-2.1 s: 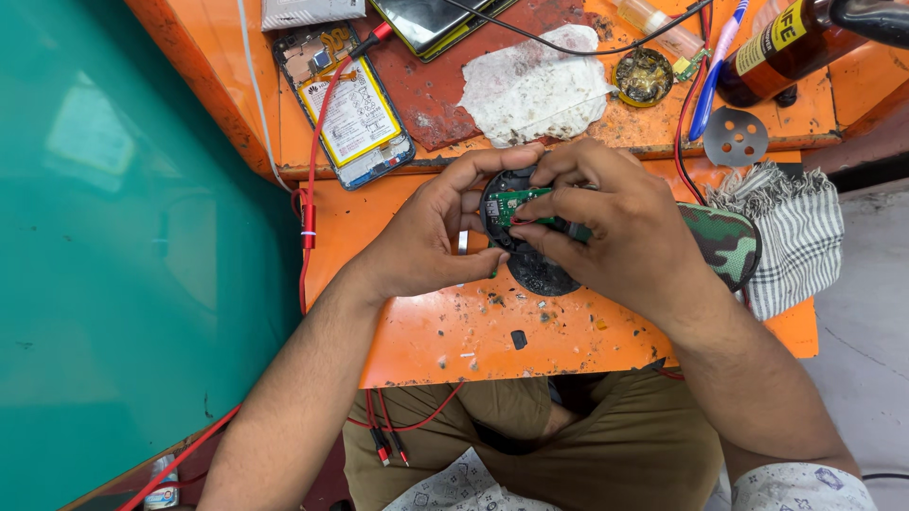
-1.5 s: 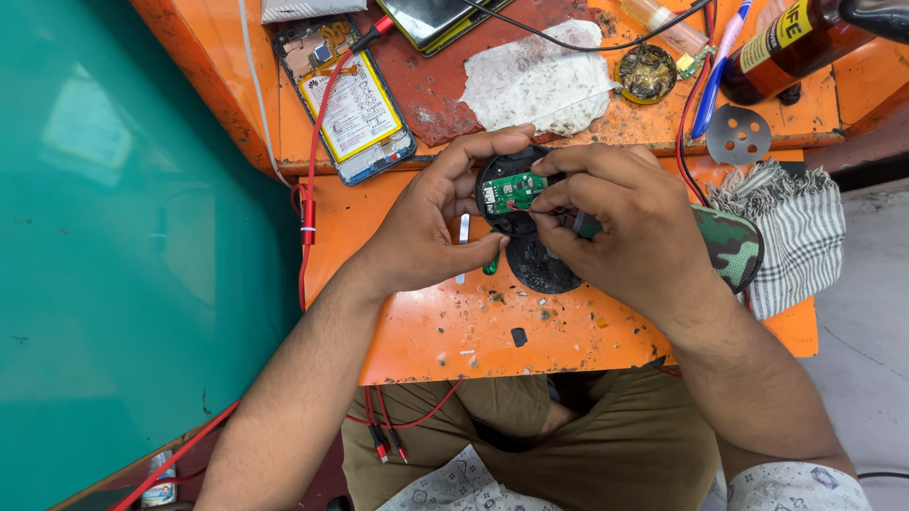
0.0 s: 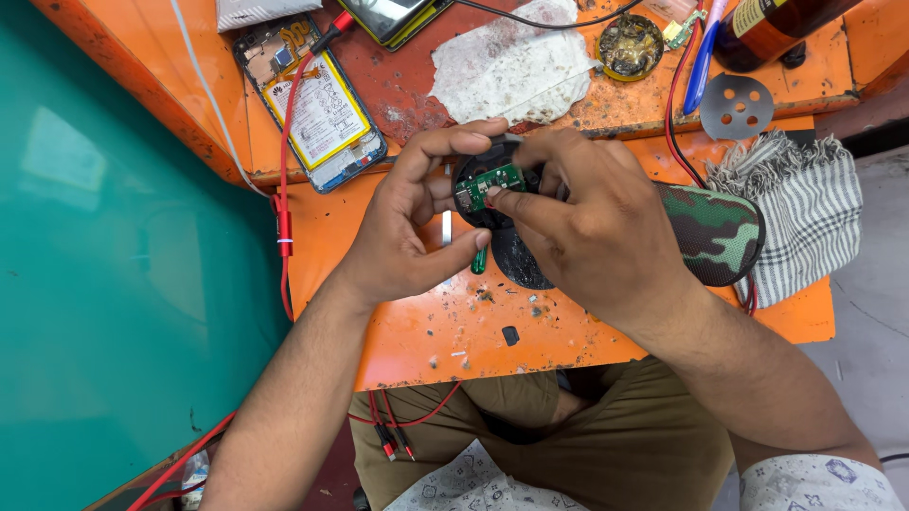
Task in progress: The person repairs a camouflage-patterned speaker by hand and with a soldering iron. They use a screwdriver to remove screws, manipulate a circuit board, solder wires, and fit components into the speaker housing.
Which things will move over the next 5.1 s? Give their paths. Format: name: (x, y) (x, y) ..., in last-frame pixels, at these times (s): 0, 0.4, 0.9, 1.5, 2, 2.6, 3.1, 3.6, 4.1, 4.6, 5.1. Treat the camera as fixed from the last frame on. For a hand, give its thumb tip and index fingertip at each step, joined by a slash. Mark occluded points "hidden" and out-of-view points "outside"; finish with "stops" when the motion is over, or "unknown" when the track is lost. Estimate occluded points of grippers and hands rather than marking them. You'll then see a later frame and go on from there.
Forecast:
round black speaker end cap: (491, 182) (490, 185) (498, 185) (486, 183) (485, 189) (483, 186) (481, 186) (482, 195) (477, 200) (475, 202) (478, 190)
small green circuit board: (490, 187) (488, 192) (494, 202) (482, 190) (475, 203) (476, 204) (477, 202) (476, 211) (467, 217) (474, 217) (486, 206)
left hand: (485, 235)/(475, 156) (485, 210)/(482, 144) (485, 217)/(495, 156) (487, 204)/(484, 141) (492, 210)/(481, 129) (490, 211)/(479, 128) (488, 213)/(475, 122) (485, 216)/(484, 129) (487, 224)/(487, 139) (490, 225)/(482, 135) (482, 221)/(492, 153)
right hand: (512, 221)/(500, 199) (512, 232)/(511, 184) (518, 205)/(517, 148) (512, 204)/(523, 169) (506, 193)/(494, 177) (508, 195)/(493, 179) (495, 202)/(494, 170) (499, 202)/(499, 180) (495, 212)/(490, 189) (498, 208)/(496, 192) (506, 196)/(502, 179)

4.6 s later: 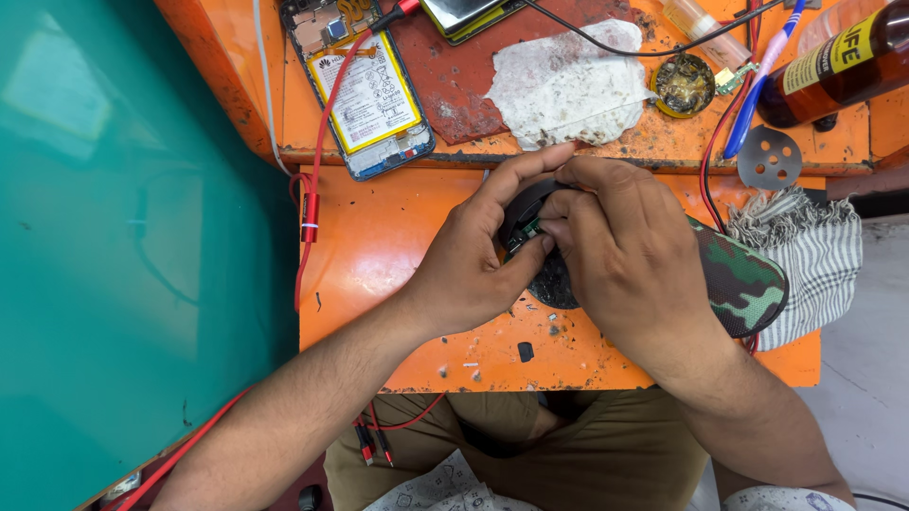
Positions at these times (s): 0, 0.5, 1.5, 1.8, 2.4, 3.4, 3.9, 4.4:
round black speaker end cap: (534, 213) (539, 200) (570, 191) (564, 197) (537, 222) (543, 205) (539, 214) (538, 213)
small green circuit board: (530, 229) (543, 219) (571, 200) (567, 209) (539, 238) (540, 221) (533, 227) (535, 227)
green-handled screwdriver: (514, 273) (514, 273) (507, 259) (505, 255) (503, 265) stops
left hand: (542, 238)/(559, 145) (536, 234)/(559, 165) (527, 243)/(540, 195) (530, 252)/(536, 169) (540, 251)/(548, 161) (547, 242)/(547, 148) (543, 241)/(545, 156) (518, 260)/(554, 147)
right hand: (556, 224)/(562, 208) (566, 213)/(570, 195) (592, 185)/(608, 181) (587, 191)/(602, 188) (555, 233)/(564, 212) (558, 227)/(572, 192) (556, 222)/(569, 194) (553, 224)/(561, 198)

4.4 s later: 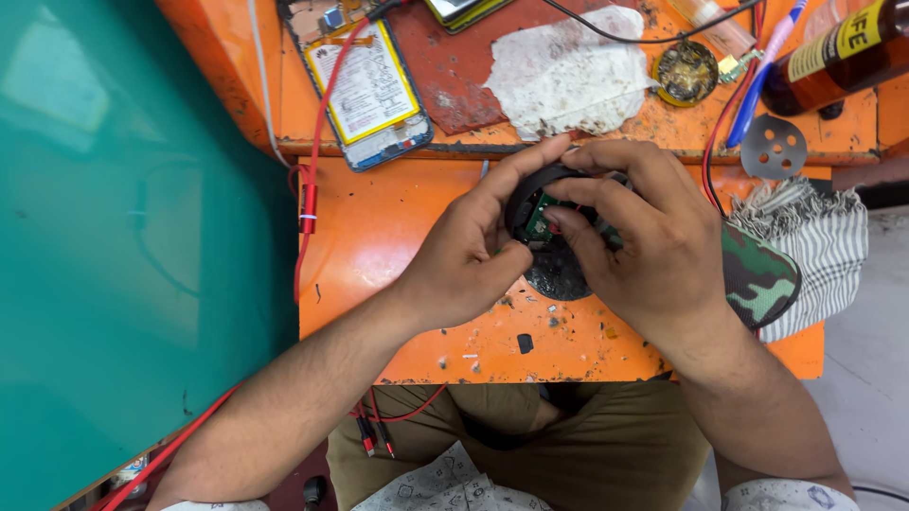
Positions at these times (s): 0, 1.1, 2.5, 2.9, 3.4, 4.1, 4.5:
round black speaker end cap: (543, 203) (558, 206) (560, 208) (556, 208) (548, 209) (553, 202) (551, 203)
small green circuit board: (540, 217) (554, 219) (555, 235) (551, 232) (548, 220) (552, 202) (550, 204)
green-handled screwdriver: (508, 255) (508, 255) (508, 255) (508, 255) (508, 255) (576, 272) (619, 283)
camouflage speaker body: (703, 260) (703, 260) (708, 252) (707, 253) (706, 252) (679, 285) (679, 285)
left hand: (523, 250)/(558, 138) (526, 256)/(570, 151) (529, 254)/(543, 137) (529, 257)/(558, 141) (544, 241)/(558, 144) (542, 217)/(551, 131) (542, 218)/(548, 134)
right hand: (558, 214)/(565, 188) (567, 217)/(585, 208) (577, 224)/(594, 204) (570, 216)/(592, 203) (565, 215)/(568, 190) (537, 316)/(503, 292) (583, 334)/(600, 310)

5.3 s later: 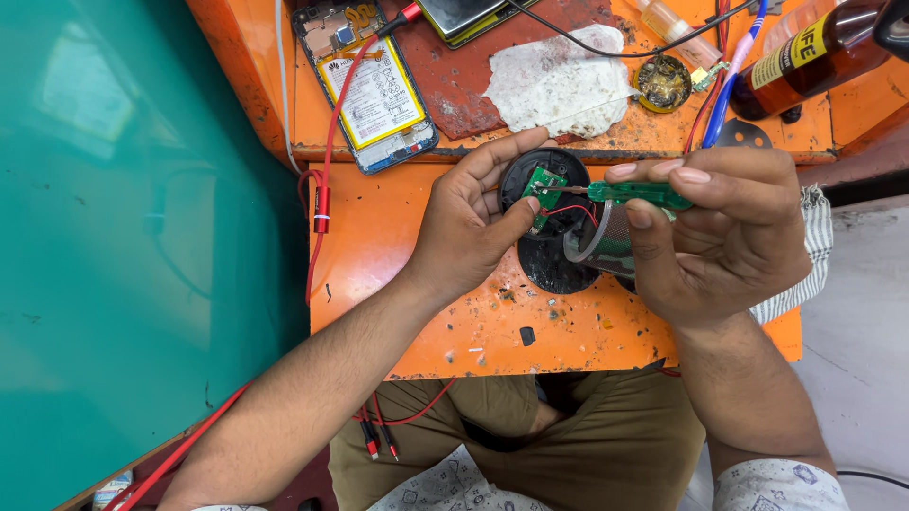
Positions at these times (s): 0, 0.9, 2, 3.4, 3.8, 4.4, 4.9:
green-handled screwdriver: (632, 192) (596, 197) (594, 208) hidden hidden hidden (543, 317)
left hand: (532, 204)/(537, 133) (536, 209)/(542, 138) (536, 214)/(541, 141) (531, 207)/(533, 142) (526, 208)/(528, 143) stops
right hand: (640, 202)/(691, 173) (593, 222)/(633, 199) (589, 248)/(630, 229) (560, 318)/(556, 285) (551, 306)/(504, 281) (550, 323)/(497, 288) (571, 315)/(521, 288)

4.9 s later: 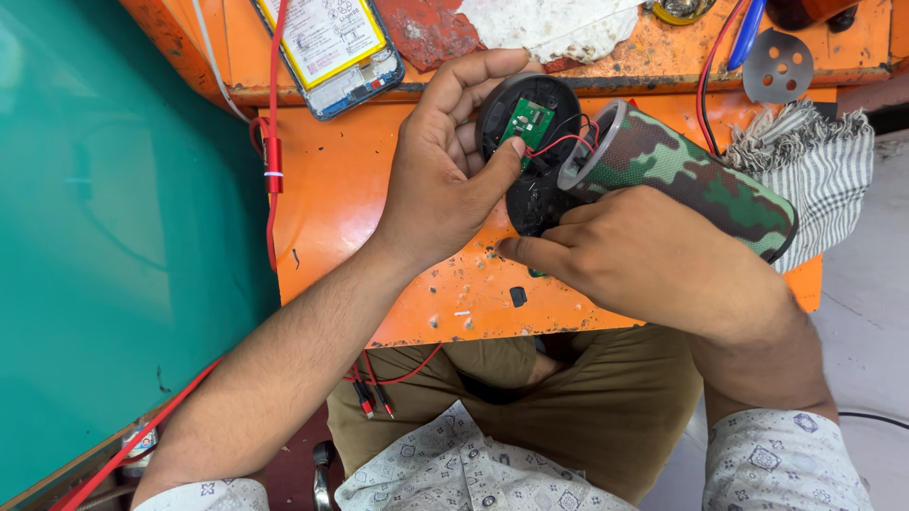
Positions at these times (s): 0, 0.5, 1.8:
green-handled screwdriver: (537, 271) (803, 93) (515, 270)
left hand: (517, 147)/(514, 70) (516, 154)/(516, 72) (517, 151)/(533, 85)
right hand: (569, 267)/(513, 238) (712, 48)/(756, 6) (545, 274)/(523, 254)

